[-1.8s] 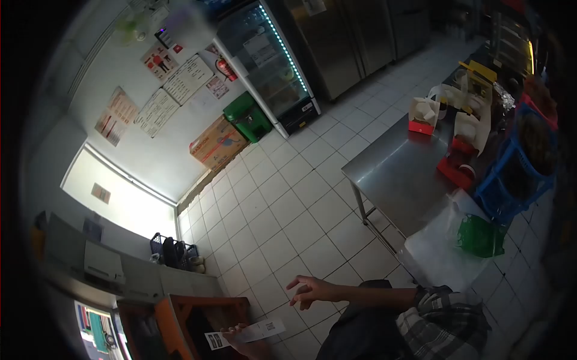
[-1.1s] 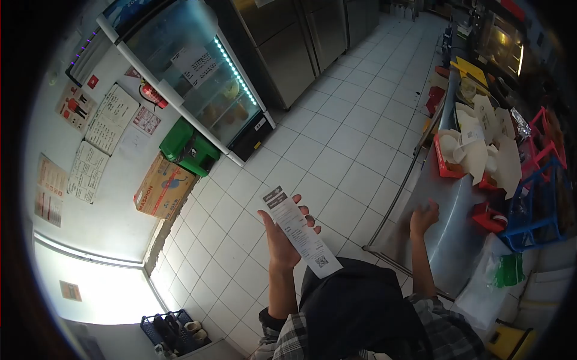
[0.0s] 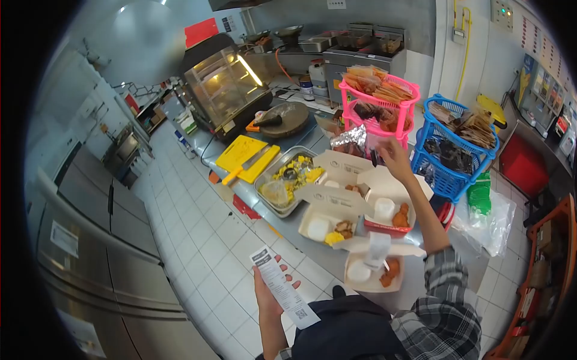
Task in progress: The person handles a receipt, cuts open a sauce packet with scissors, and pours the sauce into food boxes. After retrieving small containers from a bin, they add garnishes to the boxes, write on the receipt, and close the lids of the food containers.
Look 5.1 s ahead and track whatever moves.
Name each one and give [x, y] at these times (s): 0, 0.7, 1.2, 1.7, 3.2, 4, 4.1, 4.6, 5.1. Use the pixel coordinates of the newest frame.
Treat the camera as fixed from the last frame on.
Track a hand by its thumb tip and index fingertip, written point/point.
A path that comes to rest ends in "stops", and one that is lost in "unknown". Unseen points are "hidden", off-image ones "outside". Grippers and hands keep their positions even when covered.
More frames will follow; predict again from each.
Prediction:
white paper receipt: [283, 288] [248, 184] [297, 134] [339, 105] [328, 124] [324, 132] [325, 135] [324, 116] [329, 117]
strip of brown sauce packets: [368, 111] [363, 113] [345, 110] [346, 113] [332, 125] [331, 124] [330, 125] [330, 113] [330, 113]
left hand: [250, 263]/[277, 254] [253, 164]/[256, 163] [309, 140]/[307, 128] [342, 110]/[343, 107] [334, 123]/[337, 128] [337, 120]/[342, 122] [336, 120]/[341, 123] [336, 113]/[337, 114] [338, 116]/[340, 116]
right hand: [382, 146]/[381, 140] [365, 111]/[372, 106] [356, 113]/[367, 110] [345, 118]/[354, 107] [345, 116]/[343, 105] [337, 122]/[330, 113] [338, 124]/[331, 115] [342, 109]/[344, 99] [336, 120]/[329, 110]

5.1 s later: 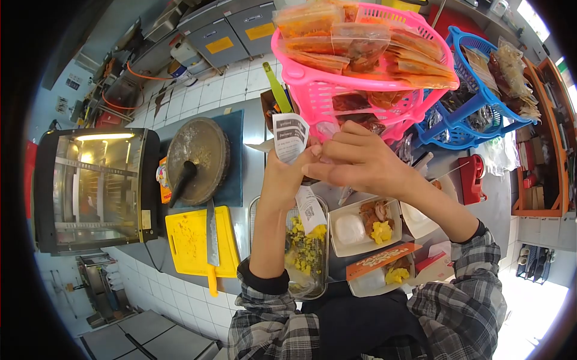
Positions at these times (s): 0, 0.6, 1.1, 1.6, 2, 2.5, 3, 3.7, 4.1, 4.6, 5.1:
white paper receipt: [296, 157] [286, 169] [287, 175] [219, 258] [149, 249] [181, 258] [183, 293] [196, 305] [211, 287] [215, 237] [223, 227]
strip of brown sauce packets: [316, 173] [321, 178] [320, 178] [305, 253] outside outside outside outside outside [484, 323] [461, 297]
left hand: [317, 146]/[315, 141] [313, 147]/[312, 148] [316, 158]/[314, 153] [304, 266]/[279, 253] outside/[214, 358] outside outside outside outside [232, 213]/[210, 200] [431, 306]/[431, 296]
right hand: [326, 167]/[310, 166] [333, 148]/[326, 107] [337, 153]/[333, 103] [333, 220]/[304, 171] [299, 357]/[270, 322] outside unknown

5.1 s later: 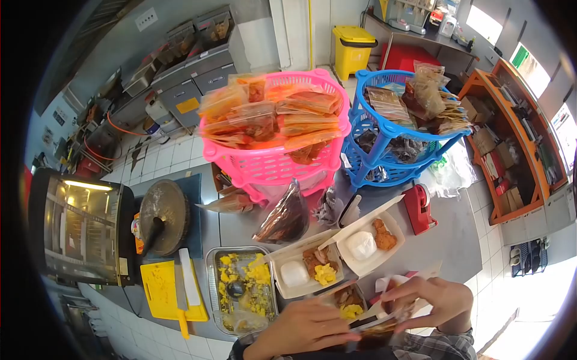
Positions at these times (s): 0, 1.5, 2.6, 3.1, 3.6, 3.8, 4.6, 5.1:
strip of brown sauce packets: [383, 324] outside [119, 359] [97, 348] [84, 331] [81, 324] [70, 299] [66, 285]
left hand: [351, 334]/[350, 325] outside [116, 357]/[121, 359] [98, 349]/[99, 348] [84, 329]/[84, 328] [80, 321]/[81, 320] [71, 300]/[73, 300] [66, 284]/[66, 283]
right hand: [398, 320]/[389, 294] outside [108, 349]/[105, 345] [91, 342]/[89, 340] [82, 328]/[80, 327] [77, 319]/[76, 320] [67, 296]/[66, 290] [64, 282]/[67, 280]

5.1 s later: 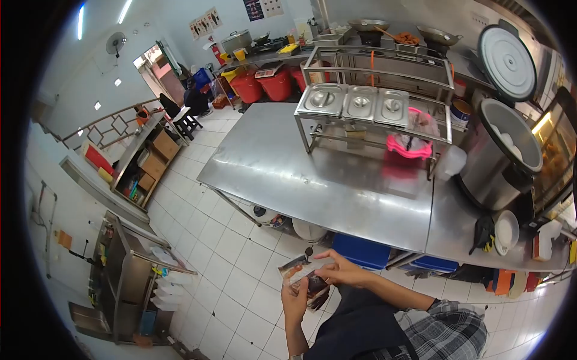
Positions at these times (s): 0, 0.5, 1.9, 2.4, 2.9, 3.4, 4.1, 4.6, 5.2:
strip of brown sauce packets: [307, 277] [268, 253] [420, 275] [539, 295] hidden hidden hidden hidden hidden
left hand: [306, 275]/[300, 265] [264, 246]/[264, 242] [420, 269]/[410, 256] [539, 299]/[545, 292] unknown
right hand: [317, 268]/[316, 257] [321, 154]/[325, 146] [437, 280]/[443, 269] unknown

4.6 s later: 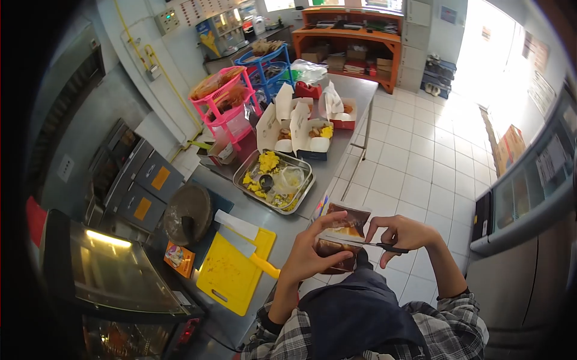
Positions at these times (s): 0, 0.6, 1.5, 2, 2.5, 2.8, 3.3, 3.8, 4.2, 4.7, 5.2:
strip of brown sauce packets: [341, 237] [379, 156] [344, 111] [346, 109] [336, 132] [339, 128] [320, 108] [299, 113] [293, 107] [292, 112] [301, 108]
black-handled scissors: [371, 245] [392, 166] [353, 120] [349, 125] [357, 122] [347, 109] [310, 95] [296, 84] [313, 95] [310, 103] [317, 103]
single brown sauce packet: hidden hidden hidden hidden [322, 143] [307, 140] stops
left hand: [347, 253]/[341, 212] [388, 173]/[371, 140] [352, 117]/[341, 102] [356, 114]/[338, 103] [336, 127]/[307, 128] [340, 122]/[310, 124] [313, 111]/[282, 126] [309, 111]/[290, 106] [309, 107]/[291, 98] [305, 112]/[287, 102] [313, 112]/[292, 97]
right hand: [379, 264]/[371, 238] [405, 173]/[377, 166] [363, 118]/[347, 122] [360, 125]/[338, 128] [368, 114]/[356, 129] [356, 115]/[342, 115] [320, 104]/[307, 102] [299, 85]/[288, 82] [330, 89]/[317, 97] [325, 99]/[316, 100] [328, 101]/[319, 109]

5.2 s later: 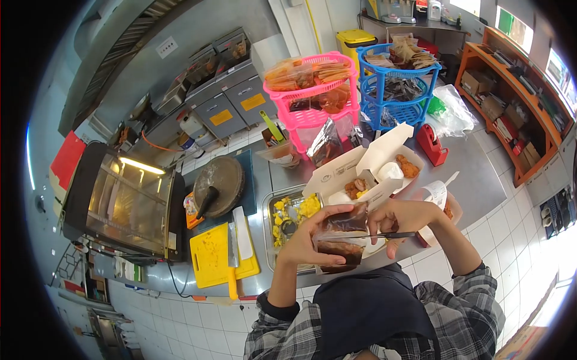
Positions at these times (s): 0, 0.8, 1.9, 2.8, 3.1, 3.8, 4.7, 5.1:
strip of brown sauce packets: [341, 238] [324, 214] [330, 158] [298, 114] hidden hidden hidden hidden
black-handled scissors: [379, 236] [435, 193] [366, 143] [466, 139] [405, 119] hidden hidden hidden
single brown sauce packet: hidden [322, 198] [335, 185] [343, 201] [343, 201] [343, 201] hidden hidden
clear bin with pink lid: hidden hidden hidden hidden hidden hidden [369, 247] [355, 229]
left hand: [346, 258]/[350, 206] [327, 231]/[331, 174] [321, 133]/[327, 136] [299, 109]/[291, 102] [292, 130]/[290, 128] [300, 301]/[296, 297] [355, 286]/[348, 288] [346, 235]/[345, 233]
right hand: [385, 256]/[378, 240] [453, 212]/[420, 205] [346, 161]/[352, 137] [471, 151]/[470, 134] [415, 125]/[411, 113] [341, 112]/[336, 99] [436, 330]/[435, 329] [423, 324]/[424, 321]

